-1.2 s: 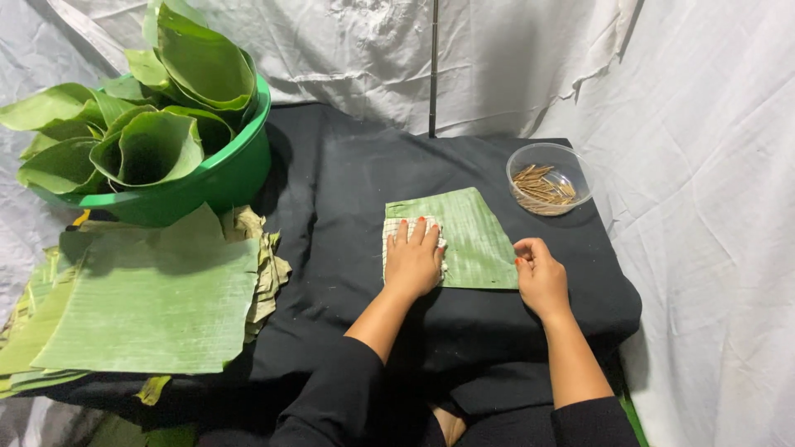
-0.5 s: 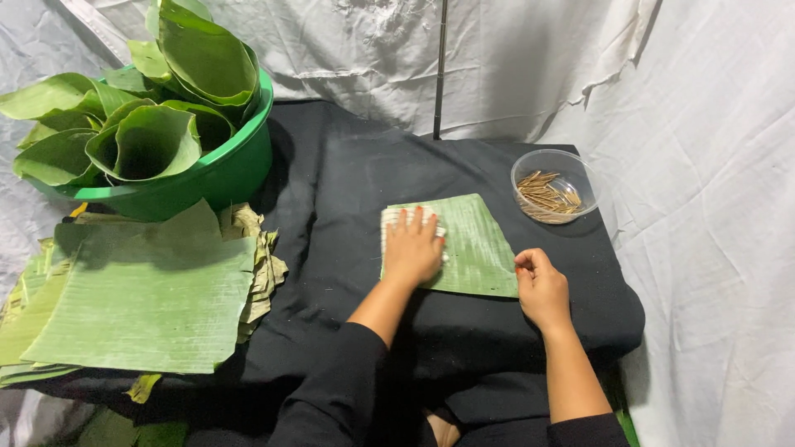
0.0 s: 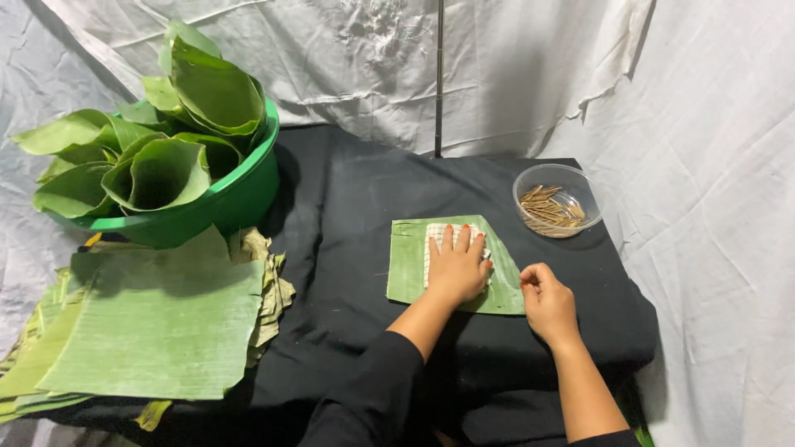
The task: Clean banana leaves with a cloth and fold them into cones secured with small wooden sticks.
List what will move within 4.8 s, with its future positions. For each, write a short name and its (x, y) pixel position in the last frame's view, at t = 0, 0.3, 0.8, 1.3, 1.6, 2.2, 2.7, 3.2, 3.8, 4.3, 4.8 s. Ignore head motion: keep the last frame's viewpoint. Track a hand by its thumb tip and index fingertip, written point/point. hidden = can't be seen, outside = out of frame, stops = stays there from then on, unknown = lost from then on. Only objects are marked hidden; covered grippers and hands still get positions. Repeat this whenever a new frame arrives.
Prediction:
white checkered cloth: (456, 256) (425, 239) (458, 254) (413, 246) (462, 269) (447, 274) (432, 277) (375, 268) (319, 257) stops
left hand: (487, 264)/(479, 239) (455, 239)/(448, 219) (493, 262)/(482, 238) (447, 247)/(433, 225) (498, 279)/(486, 252) (495, 283)/(474, 254) (476, 290)/(458, 256) (406, 269)/(401, 246) (381, 289)/(377, 254) (381, 294)/(384, 287) (369, 279)/(372, 275)
right hand: (526, 289)/(522, 280) (526, 290)/(521, 282) (526, 290)/(521, 284) (526, 290)/(521, 287) (528, 290)/(521, 288) (529, 289)/(522, 288) (529, 286)/(523, 284) (534, 283)/(529, 278) (520, 279)/(520, 277) (539, 311)/(519, 287) (522, 306)/(516, 299)

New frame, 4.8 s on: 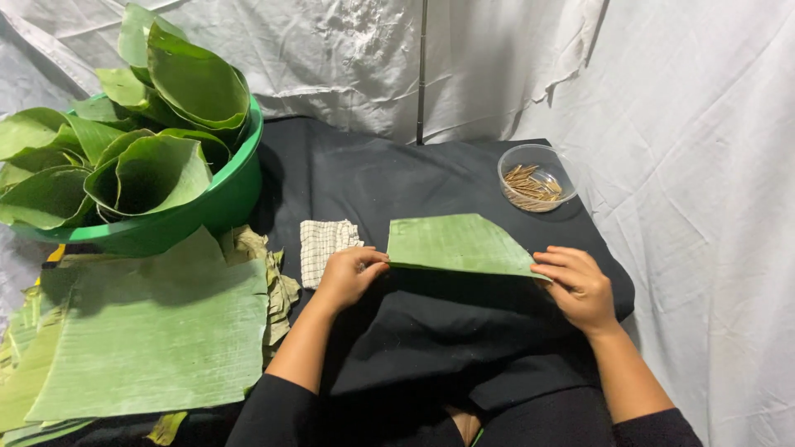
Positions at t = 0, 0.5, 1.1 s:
small trapezoid banana leaf piece: (457, 246) (471, 268) (443, 253)
left hand: (383, 267)/(386, 263) (390, 235)/(391, 234) (382, 238)/(381, 231)
right hand: (536, 275)/(531, 269) (560, 203)/(561, 204) (492, 197)/(500, 186)

